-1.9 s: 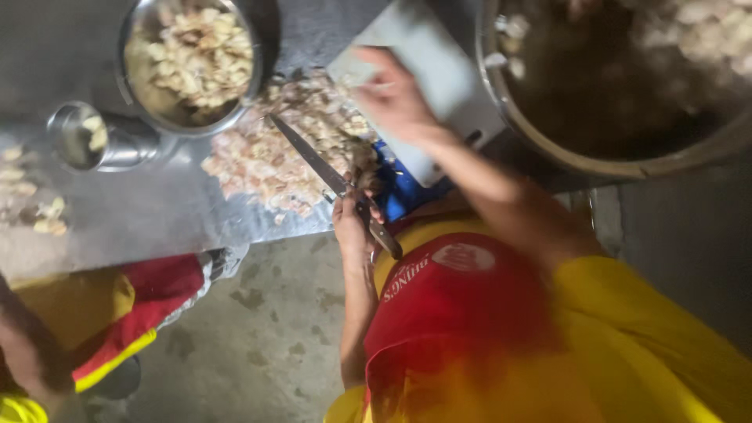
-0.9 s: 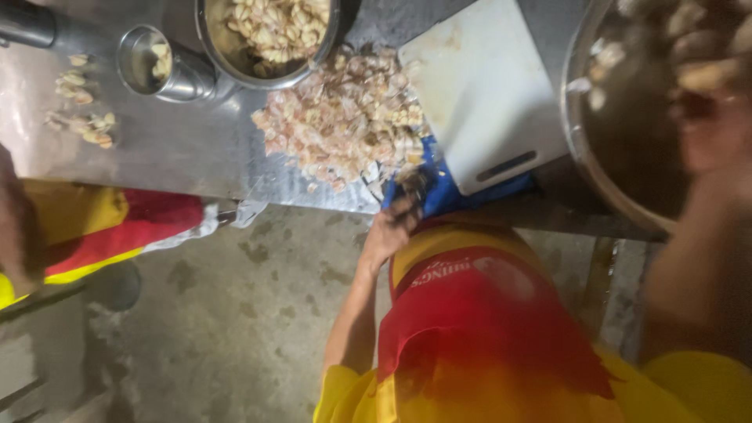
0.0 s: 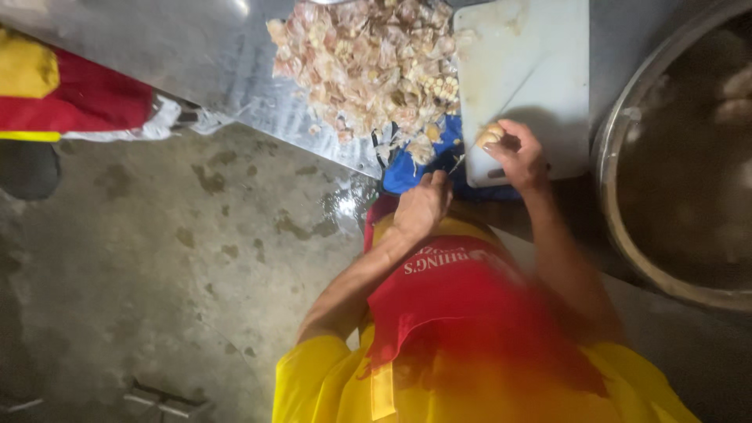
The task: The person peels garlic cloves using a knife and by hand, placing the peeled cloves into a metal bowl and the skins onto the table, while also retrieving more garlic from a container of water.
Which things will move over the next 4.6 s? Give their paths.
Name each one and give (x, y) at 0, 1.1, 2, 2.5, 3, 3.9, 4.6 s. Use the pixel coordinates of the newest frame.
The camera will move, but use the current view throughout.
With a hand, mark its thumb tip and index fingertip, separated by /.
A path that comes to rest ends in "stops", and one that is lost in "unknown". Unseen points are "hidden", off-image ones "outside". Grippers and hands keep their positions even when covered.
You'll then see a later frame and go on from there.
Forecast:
long kitchen knife: (484, 127) (480, 141) (479, 135) (479, 129) (442, 115) (449, 99) (539, 123)
garlic bulb: (490, 135) (483, 136) (485, 135) (482, 136) (481, 149) (482, 155) (500, 150)
left hand: (450, 187)/(441, 183) (444, 190)/(445, 180) (443, 180)/(441, 175) (447, 164)/(446, 159) (458, 143)/(456, 135) (467, 145)/(469, 118) (490, 183)/(484, 134)
right hand: (489, 148)/(499, 126) (485, 145)/(490, 128) (485, 142)/(491, 125) (484, 146)/(491, 125) (500, 163)/(486, 132) (488, 158)/(482, 142) (509, 148)/(507, 128)

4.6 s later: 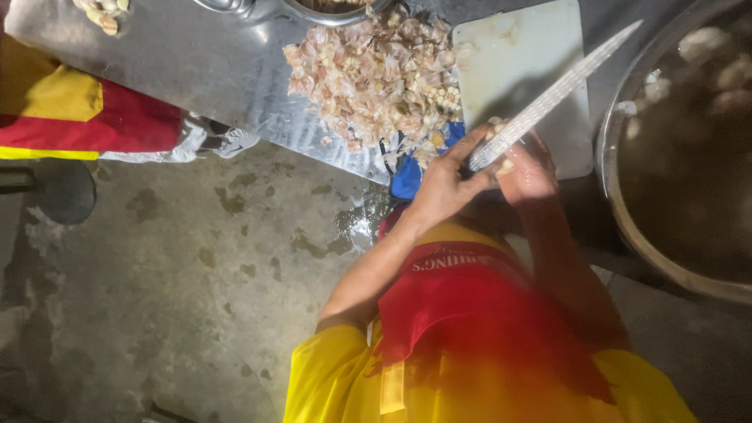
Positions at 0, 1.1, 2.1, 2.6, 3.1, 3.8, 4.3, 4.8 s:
long kitchen knife: (535, 114) (443, 124) (546, 125) (526, 117) (481, 114) (539, 138) (465, 135) (526, 120)
garlic bulb: (501, 143) (488, 147) (515, 149) (505, 153) (503, 150) (496, 154) (492, 159) (497, 137)
left hand: (492, 174)/(484, 128) (462, 143)/(461, 131) (502, 185)/(502, 133) (492, 176)/(482, 129) (479, 159)/(473, 127) (497, 194)/(493, 145) (462, 154)/(468, 133) (498, 180)/(486, 129)
right hand: (509, 142)/(506, 124) (480, 158)/(476, 136) (515, 152)/(516, 130) (511, 151)/(508, 130) (513, 154)/(509, 131) (504, 157)/(499, 138) (500, 160)/(493, 141) (509, 149)/(510, 128)

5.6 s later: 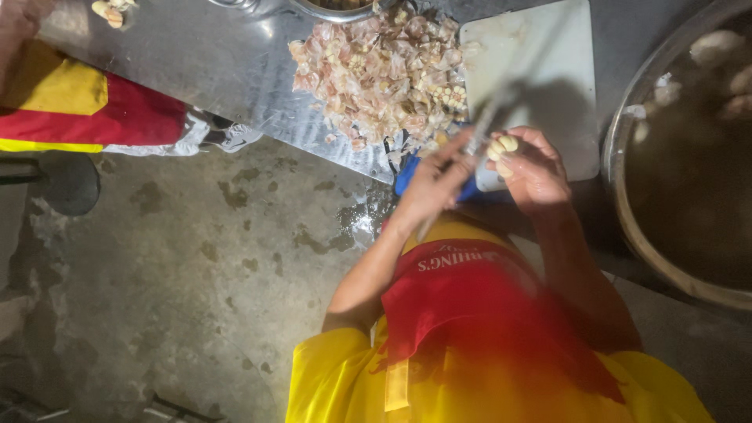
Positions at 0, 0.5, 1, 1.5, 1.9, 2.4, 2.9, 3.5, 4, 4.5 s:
long kitchen knife: (488, 123) (437, 128) (402, 126) (527, 111) (550, 127) (494, 139) (494, 124) (501, 132) (428, 123) (423, 118)
garlic bulb: (502, 152) (498, 150) (448, 37) (512, 140) (512, 148) (507, 151) (509, 151) (511, 148) (482, 114) (485, 99)
left hand: (473, 164)/(467, 133) (438, 146)/(440, 127) (410, 146)/(403, 125) (486, 168)/(478, 128) (506, 187)/(500, 139) (486, 162)/(495, 143) (466, 156)/(489, 152) (476, 154)/(495, 149) (431, 135)/(442, 134) (426, 140)/(421, 114)
right hand: (508, 157)/(510, 136) (505, 154)/(502, 135) (460, 0)/outside (502, 158)/(500, 124) (509, 164)/(508, 134) (498, 163)/(505, 135) (509, 159)/(514, 132) (506, 155)/(508, 136) (476, 117)/(472, 103) (488, 107)/(484, 79)

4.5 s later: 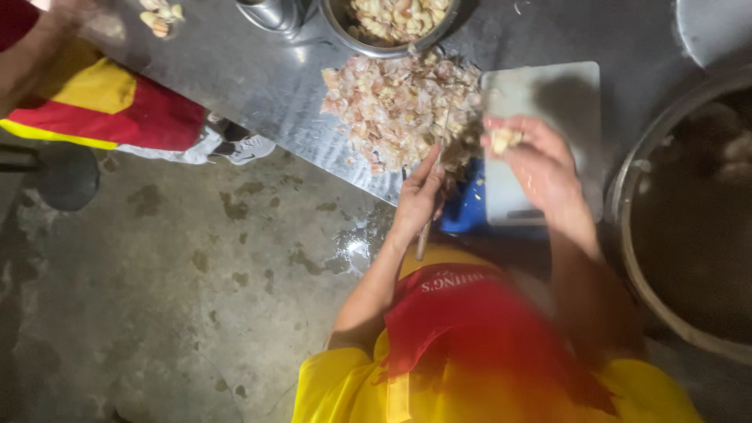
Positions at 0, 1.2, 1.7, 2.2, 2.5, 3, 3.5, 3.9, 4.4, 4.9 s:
long kitchen knife: (441, 150) (511, 163) (548, 174) (566, 187) (552, 175) (559, 185) (507, 164) (560, 189) (471, 169) (560, 186)
garlic bulb: (504, 140) (520, 187) (518, 191) (516, 195) (519, 189) (514, 194) (516, 194) stops
left hand: (442, 171)/(438, 146) (489, 199)/(492, 170) (505, 218)/(509, 186) (512, 231)/(517, 187) (505, 220)/(511, 189) (510, 226)/(511, 184) (490, 202)/(493, 177) (508, 233)/(512, 193) (471, 184)/(478, 164) (508, 231)/(514, 192)
right hand: (506, 147)/(504, 122) (523, 201)/(522, 174) (519, 207)/(513, 187) (521, 210)/(519, 183) (518, 211)/(513, 187) (521, 209)/(520, 185) (517, 208)/(517, 184) (544, 230)/(528, 189) (521, 205)/(518, 185) (519, 209)/(517, 185)

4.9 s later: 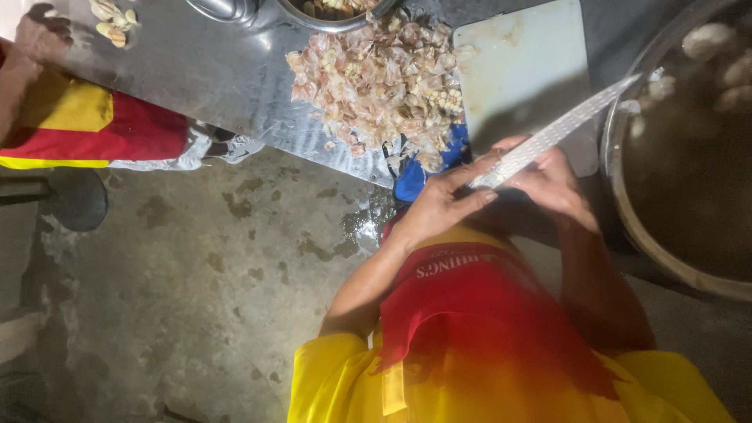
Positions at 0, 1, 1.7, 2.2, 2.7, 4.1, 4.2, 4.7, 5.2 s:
long kitchen knife: (538, 145) (408, 157) (484, 151) (494, 159) (443, 128) (498, 155) (499, 157) (501, 150) (510, 129)
garlic bulb: hidden hidden hidden outside (509, 128) (514, 139) (513, 142) (506, 145) (501, 147)
left hand: (490, 200)/(491, 158) (401, 155)/(413, 151) (490, 172)/(485, 164) (471, 195)/(468, 186) (439, 175)/(437, 161) (457, 203)/(460, 188) (460, 201)/(461, 189) (465, 186)/(462, 184) (479, 164)/(477, 162)
right hand: (502, 175)/(497, 149) (528, 111)/(540, 82) (656, 196)/(665, 169) outside (513, 147)/(514, 106) (516, 149)/(524, 131) (516, 148)/(521, 132) (509, 149)/(512, 142) (505, 149)/(509, 142)

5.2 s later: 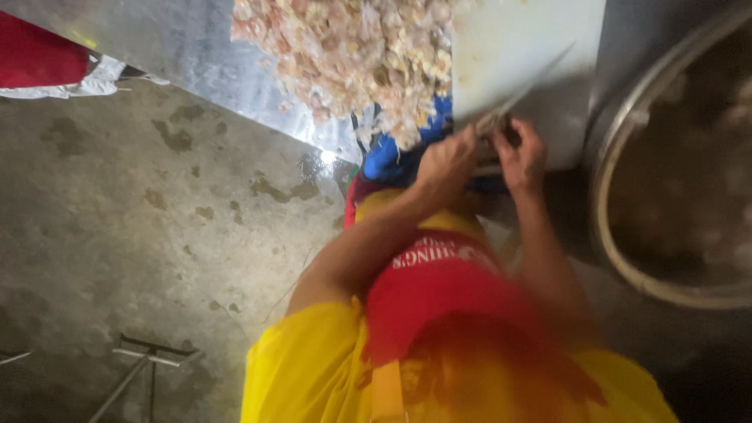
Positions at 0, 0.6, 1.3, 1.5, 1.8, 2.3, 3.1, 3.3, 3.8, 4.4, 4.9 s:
long kitchen knife: (505, 109) (456, 140) (541, 153) (535, 144) (482, 139) (543, 144) (473, 133) (470, 128) (548, 155) (531, 121) (544, 132)
garlic bulb: (491, 127) (500, 137) (500, 160) (496, 159) (491, 163) (497, 153) (496, 168) (496, 167) (505, 156) (518, 150) (513, 160)
left hand: (464, 147)/(462, 145) (415, 182)/(414, 173) (492, 204)/(492, 149) (487, 193)/(486, 150) (463, 164)/(481, 143) (496, 195)/(489, 140) (454, 156)/(479, 143) (453, 152)/(474, 140) (494, 201)/(496, 150) (491, 180)/(489, 148) (501, 190)/(500, 148)
right hand: (496, 132)/(501, 121) (505, 148)/(507, 121) (502, 167)/(496, 142) (498, 167)/(492, 148) (498, 171)/(492, 147) (505, 162)/(511, 130) (495, 180)/(491, 152) (494, 180)/(491, 155) (503, 167)/(508, 136) (512, 158)/(512, 128) (504, 166)/(506, 140)

